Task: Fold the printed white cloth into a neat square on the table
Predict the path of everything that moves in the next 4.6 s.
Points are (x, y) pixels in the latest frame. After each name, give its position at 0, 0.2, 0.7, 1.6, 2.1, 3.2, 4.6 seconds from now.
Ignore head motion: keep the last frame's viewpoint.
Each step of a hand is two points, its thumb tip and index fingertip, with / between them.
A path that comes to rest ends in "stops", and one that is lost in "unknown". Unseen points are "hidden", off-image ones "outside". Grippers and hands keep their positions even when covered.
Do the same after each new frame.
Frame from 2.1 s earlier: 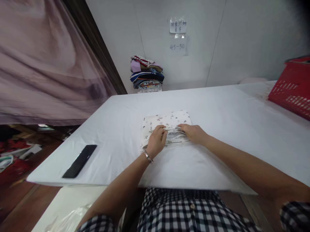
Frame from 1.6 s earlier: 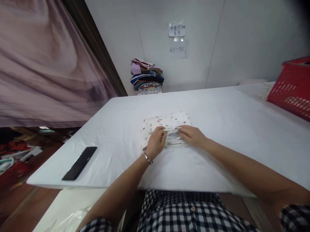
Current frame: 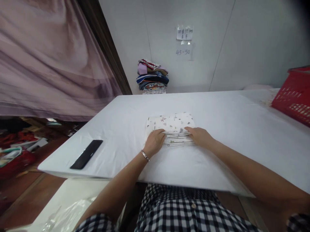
left hand: (165, 136)/(166, 138) (165, 136)/(165, 138) (165, 136)/(165, 139) (154, 144)/(160, 141) (154, 147)/(161, 144) (167, 142)/(167, 133) (151, 135)/(146, 130)
right hand: (190, 134)/(185, 130) (187, 139)/(183, 134) (190, 135)/(185, 133) (193, 137)/(186, 135) (193, 142)/(186, 140) (179, 125)/(182, 118) (193, 125)/(196, 121)

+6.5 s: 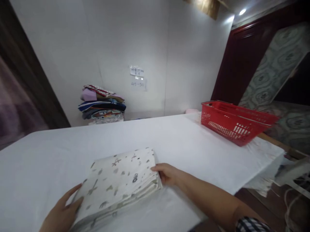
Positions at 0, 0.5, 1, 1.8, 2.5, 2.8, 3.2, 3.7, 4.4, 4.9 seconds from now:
printed white cloth: (120, 184) (121, 180) (132, 183) (128, 154) (129, 165) (130, 164) (127, 165) (128, 164) (129, 162) (130, 162)
right hand: (152, 172)/(147, 170) (149, 171)/(142, 163) (159, 181)/(156, 170) (153, 148)/(154, 142) (161, 161)/(158, 156) (161, 160)/(158, 155) (160, 161)/(158, 155) (157, 160)/(158, 161) (158, 160)/(160, 163) (159, 159)/(161, 163)

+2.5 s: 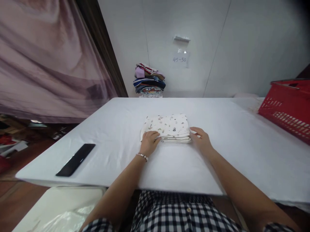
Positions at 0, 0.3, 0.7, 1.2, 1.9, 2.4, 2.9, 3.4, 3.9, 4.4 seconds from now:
left hand: (161, 138)/(161, 135) (161, 135)/(162, 134) (187, 135)/(186, 132) (185, 133)/(184, 131) (186, 131)/(188, 131) (188, 137)/(189, 133) (183, 128)/(182, 129) (186, 133)/(187, 133) (187, 134)/(188, 133) (180, 125)/(180, 126)
right hand: (192, 134)/(190, 129) (192, 133)/(190, 129) (192, 134)/(190, 129) (189, 132)/(189, 133) (190, 132)/(191, 135) stops

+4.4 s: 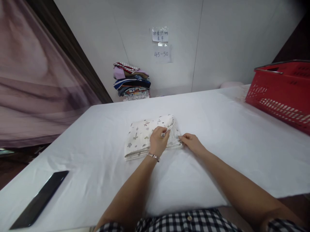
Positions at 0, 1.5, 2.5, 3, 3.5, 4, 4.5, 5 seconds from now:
left hand: (168, 131)/(168, 132) (168, 142)/(171, 138) (126, 153)/(131, 144) (129, 151)/(129, 141) (173, 141)/(174, 138) (169, 138)/(169, 137) (170, 140)/(170, 137) (173, 142)/(174, 140)
right hand: (180, 137)/(183, 141) (181, 137)/(180, 132) (180, 138)/(178, 136) (180, 136)/(177, 137) (183, 134)/(175, 135) (176, 144)/(185, 151) (177, 139)/(182, 149) (178, 141)/(183, 145)

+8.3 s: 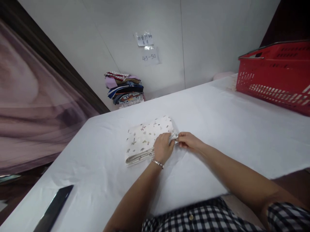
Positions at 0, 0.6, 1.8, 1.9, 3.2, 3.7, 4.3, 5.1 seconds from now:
printed white cloth: (150, 139) (150, 138) (149, 140) (150, 139) (151, 145) (151, 143) (148, 150) (155, 146)
left hand: (171, 140)/(171, 136) (174, 143)/(172, 135) (172, 140)/(171, 134) (173, 142)/(173, 136) (127, 159)/(127, 157) (131, 159)/(128, 161) (116, 161)/(118, 151) (130, 130)/(129, 136)
right hand: (176, 140)/(179, 139) (179, 140)/(179, 136) (176, 138)/(175, 131) (175, 136)/(174, 129) (173, 142)/(174, 141) (171, 143)/(174, 142) (178, 136)/(177, 132) (166, 116)/(169, 121)

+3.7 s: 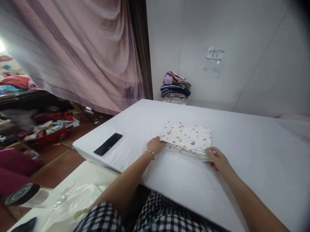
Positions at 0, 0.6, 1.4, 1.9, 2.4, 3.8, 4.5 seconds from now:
left hand: (164, 141)/(160, 142) (163, 135)/(166, 129) (172, 120)/(170, 124) (173, 125)/(168, 125) (174, 124)/(168, 121) (177, 124)/(177, 126) (178, 122)/(176, 123)
right hand: (206, 151)/(207, 152) (222, 147)/(219, 144) (208, 125)/(209, 131) (207, 131)/(208, 138) (205, 130)/(208, 125) (208, 130)/(207, 130) (209, 130)/(208, 129)

